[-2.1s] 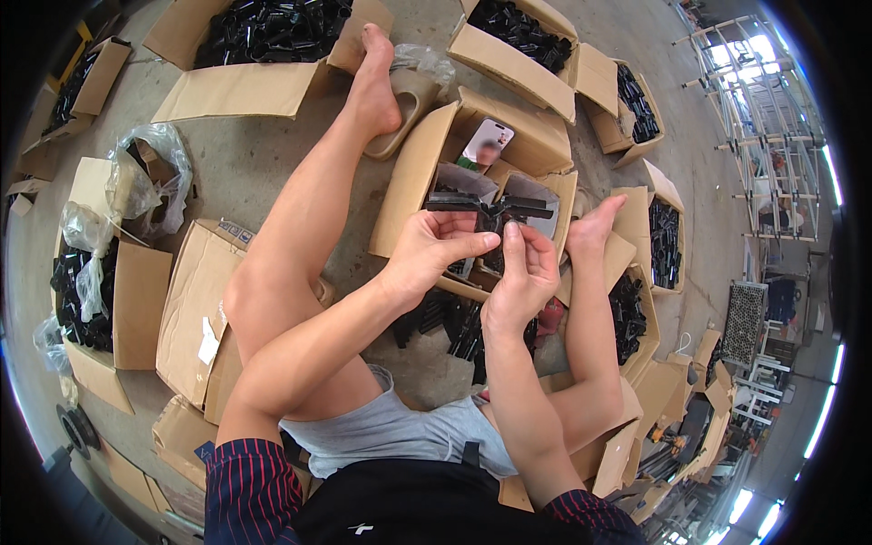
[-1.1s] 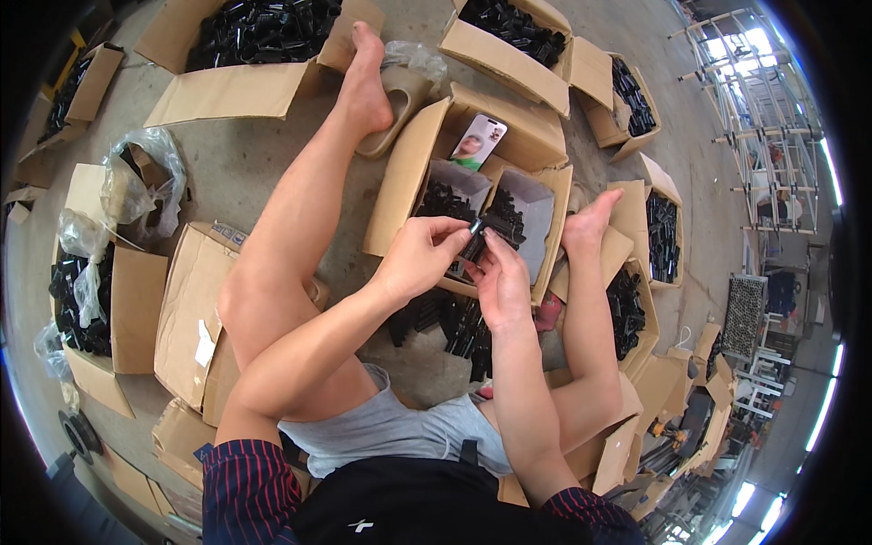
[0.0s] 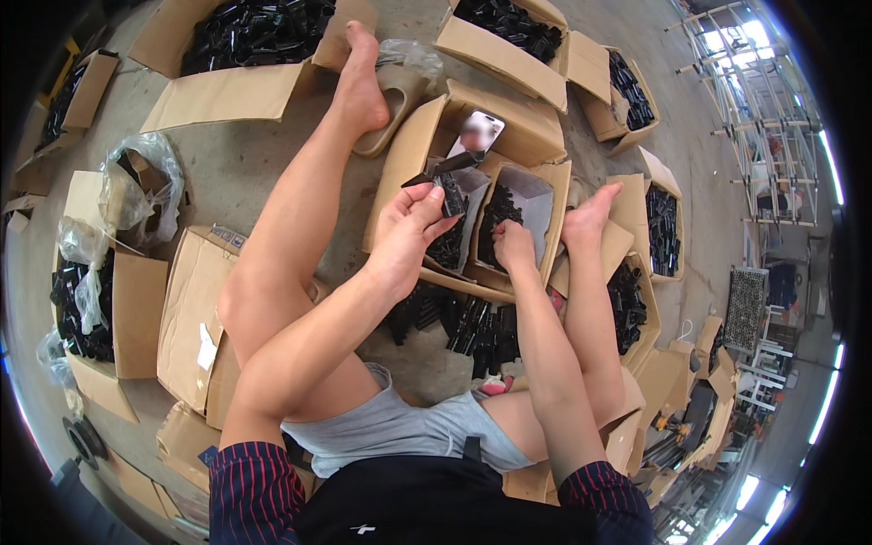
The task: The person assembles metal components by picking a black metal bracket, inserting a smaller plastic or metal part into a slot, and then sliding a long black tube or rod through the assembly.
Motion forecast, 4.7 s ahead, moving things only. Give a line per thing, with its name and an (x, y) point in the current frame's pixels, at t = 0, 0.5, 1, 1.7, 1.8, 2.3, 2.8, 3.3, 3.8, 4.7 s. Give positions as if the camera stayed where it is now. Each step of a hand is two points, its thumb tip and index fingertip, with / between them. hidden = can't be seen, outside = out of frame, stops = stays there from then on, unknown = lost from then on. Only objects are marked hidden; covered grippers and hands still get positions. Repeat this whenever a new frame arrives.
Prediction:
black metal T-shaped bracket assembly: (447, 181) (455, 192) (458, 198) (458, 202) (458, 202) (460, 203) (460, 205) (463, 209) (457, 213) (462, 207)
left hand: (436, 190)/(441, 191) (450, 207)/(447, 206) (454, 215)/(445, 209) stops
right hand: (498, 235)/(498, 232) (503, 226)/(501, 220) (475, 212)/(477, 207) (473, 209)/(476, 210) (472, 209)/(476, 212) (477, 216)/(477, 214) (476, 216)/(476, 216) (477, 220)/(479, 218) (471, 226)/(474, 229) (477, 244)/(481, 220)

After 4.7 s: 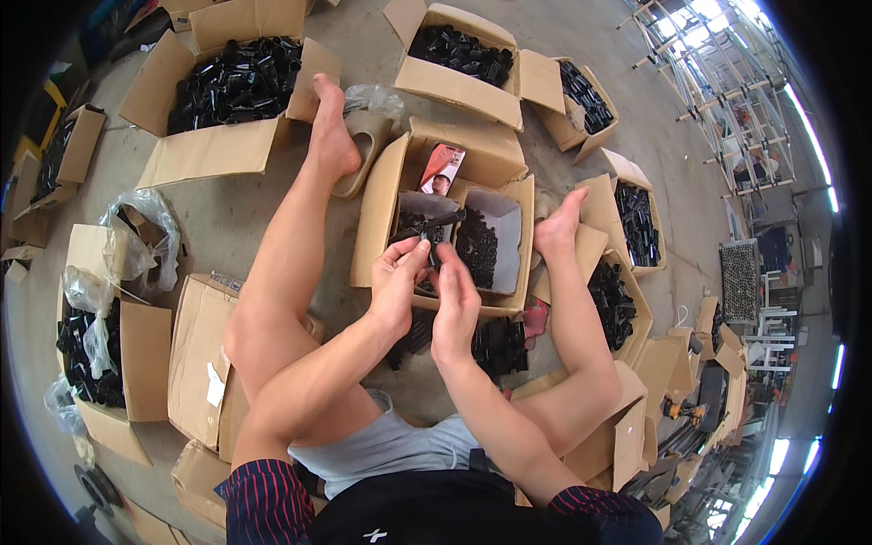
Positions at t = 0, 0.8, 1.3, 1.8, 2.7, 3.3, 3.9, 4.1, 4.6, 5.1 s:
black metal T-shaped bracket assembly: (432, 233) (436, 238) (462, 260) (439, 228) (449, 253) (455, 265) (463, 268) (458, 259) (362, 177) (382, 185)
black metal bracket half: hidden hidden hidden hidden (537, 325) (470, 291) (478, 287) (472, 271) hidden hidden
left hand: (426, 244)/(423, 243) (429, 250)/(424, 250) (444, 247)/(448, 256) (448, 248)/(439, 222) (462, 269)/(464, 247) (461, 286)/(466, 258) (465, 290)/(469, 260) (461, 278)/(460, 240) (377, 193)/(362, 158) (390, 205)/(378, 172)
right hand: (448, 263)/(452, 242) (458, 272)/(454, 253) (491, 268)/(489, 257) (481, 355)/(489, 347) (523, 331)/(541, 319) (460, 319)/(478, 299) (469, 318)/(484, 292) (479, 299)/(490, 272) (437, 223)/(433, 214) (427, 219)/(428, 221)

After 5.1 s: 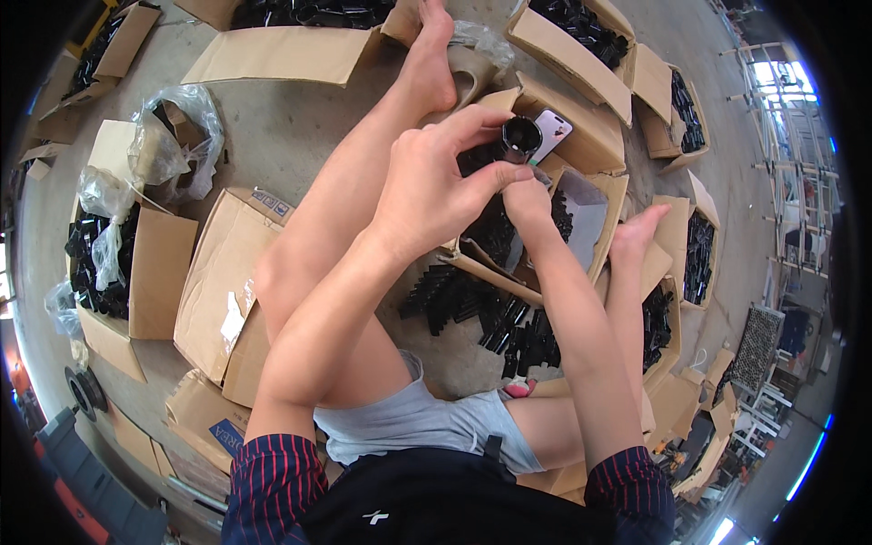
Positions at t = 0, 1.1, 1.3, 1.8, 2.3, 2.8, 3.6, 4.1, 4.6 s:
black metal T-shaped bracket assembly: (511, 143) (540, 198) (536, 199) (539, 210) (514, 222) (490, 218) (466, 168) (498, 180) (519, 214)
left hand: (514, 170)/(510, 126) (543, 205)/(545, 180) (539, 206)/(539, 184) (546, 219)/(546, 197) (526, 239)/(503, 215) (479, 184)/(498, 195) (454, 137)/(474, 143) (484, 166)/(501, 176) (513, 202)/(509, 194)
right hand: (515, 185)/(513, 187) (558, 215)/(565, 213) (552, 224)/(557, 217) (554, 230)/(558, 226) (511, 242)/(520, 231) (515, 188)/(507, 187) (482, 210)/(486, 201) (518, 188)/(518, 180) (531, 219)/(536, 219)

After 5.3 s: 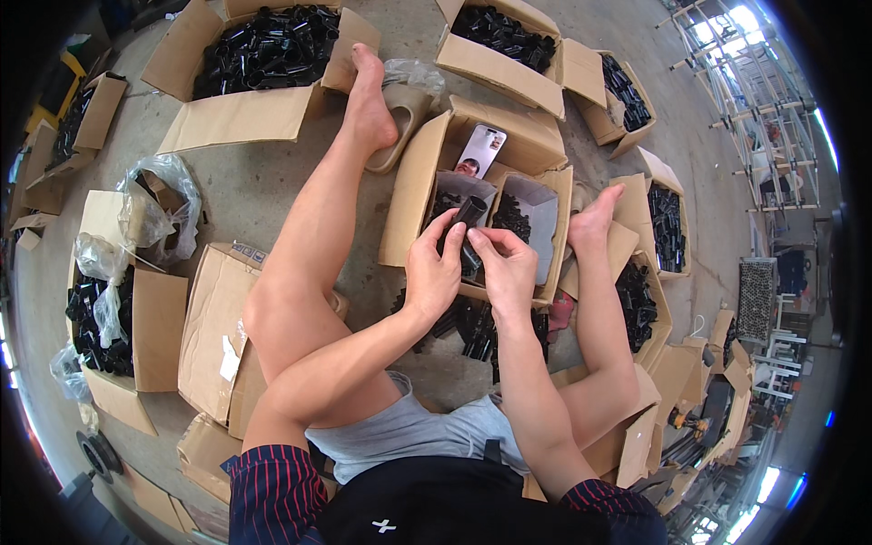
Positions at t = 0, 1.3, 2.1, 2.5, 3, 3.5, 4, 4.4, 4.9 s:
black metal T-shaped bracket assembly: (467, 232) (465, 231) (463, 233) (462, 224) (426, 189) (428, 190) (429, 193) stops
left hand: (460, 225)/(456, 213) (458, 230)/(453, 216) (457, 230)/(451, 219) (451, 217)/(445, 208) (412, 177)/(415, 172) (415, 179)/(418, 173) (416, 181)/(418, 177) (417, 182)/(421, 180) (417, 185)/(427, 185)
right hand: (473, 232)/(475, 233) (470, 239)/(476, 239) (468, 239)/(474, 242) (489, 207)/(483, 211) (450, 162)/(475, 121) (447, 174)/(471, 144) (469, 173)/(484, 157) (474, 202)/(479, 165) (473, 202)/(470, 163)

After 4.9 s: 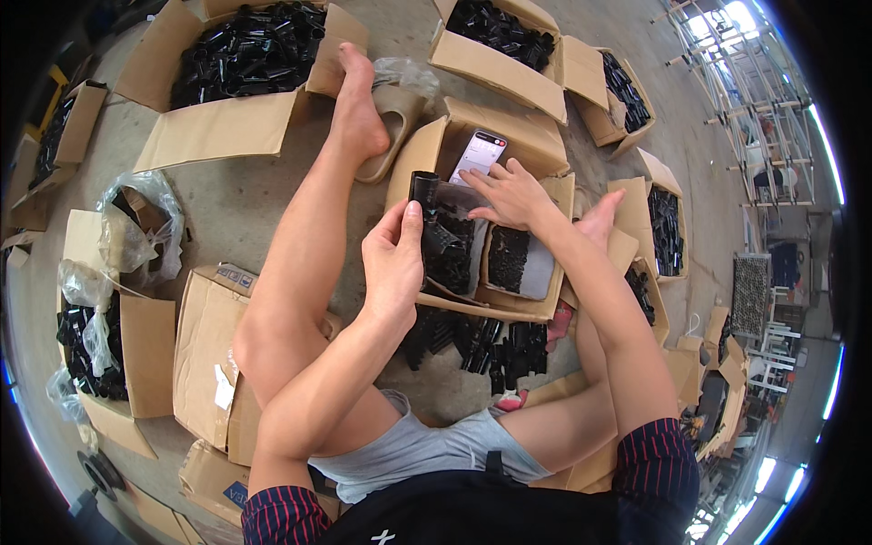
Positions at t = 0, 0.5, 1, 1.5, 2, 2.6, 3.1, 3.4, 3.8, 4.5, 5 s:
black metal T-shaped bracket assembly: (428, 215) (430, 215) (438, 232) (437, 234) (437, 232) (475, 281) (520, 346) (511, 374) (508, 385) (371, 234) (384, 253)
left hand: (414, 204)/(423, 201) (417, 207)/(428, 207) (423, 217)/(433, 216) (425, 221)/(433, 219) (420, 216)/(438, 219) (463, 260)/(465, 256) (518, 373)/(514, 333) (503, 402)/(503, 385) (489, 415)/(491, 383) (353, 266)/(349, 226) (354, 288)/(352, 250)
right hand: (470, 213)/(467, 170) (483, 197)/(476, 182) (480, 191)/(469, 190) (483, 198)/(485, 197) (500, 183)/(491, 177) (479, 326)/(496, 268) (533, 360)/(549, 330) (524, 389)/(551, 358) (531, 406)/(535, 368) (466, 226)/(463, 215) (447, 214)/(448, 214)

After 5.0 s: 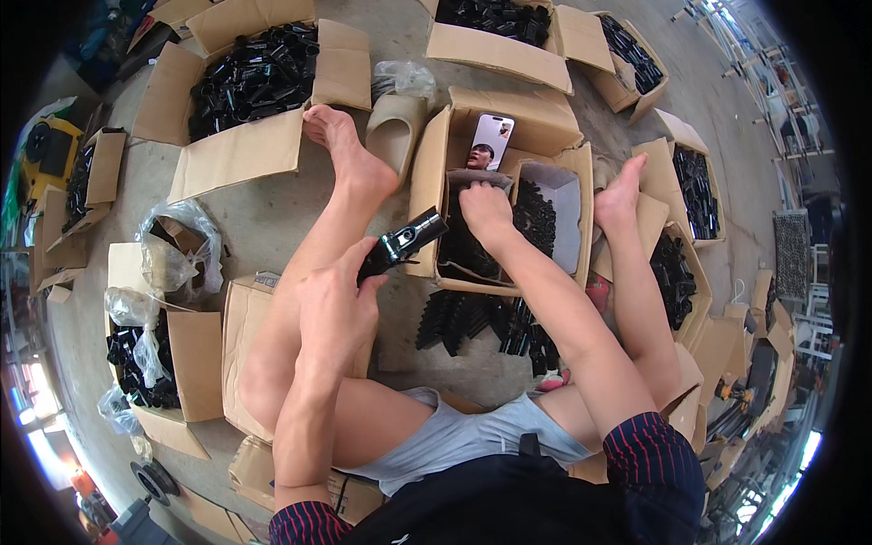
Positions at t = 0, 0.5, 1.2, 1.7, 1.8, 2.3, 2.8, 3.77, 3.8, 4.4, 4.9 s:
black metal T-shaped bracket assembly: (401, 244) (407, 249) (409, 253) (424, 249) (427, 251) (417, 272) (424, 271) (417, 221) (416, 217) (409, 204) (415, 213)
left hand: (377, 279)/(371, 245) (387, 284)/(381, 250) (395, 286)/(385, 251) (406, 281)/(393, 241) (405, 281)/(390, 234) (413, 289)/(408, 243) (414, 290)/(409, 261) (410, 250)/(397, 242) (406, 246)/(396, 240) (399, 238)/(406, 231) (412, 245)/(411, 238)
right hand: (471, 201)/(472, 201) (470, 203)/(464, 199) (457, 211)/(456, 210) (477, 195)/(480, 190) (489, 206)/(495, 200) (437, 284)/(428, 275) (438, 289)/(435, 281) (545, 221)/(545, 213) (543, 224)/(542, 216) (515, 233)/(518, 225) (490, 234)/(488, 223)

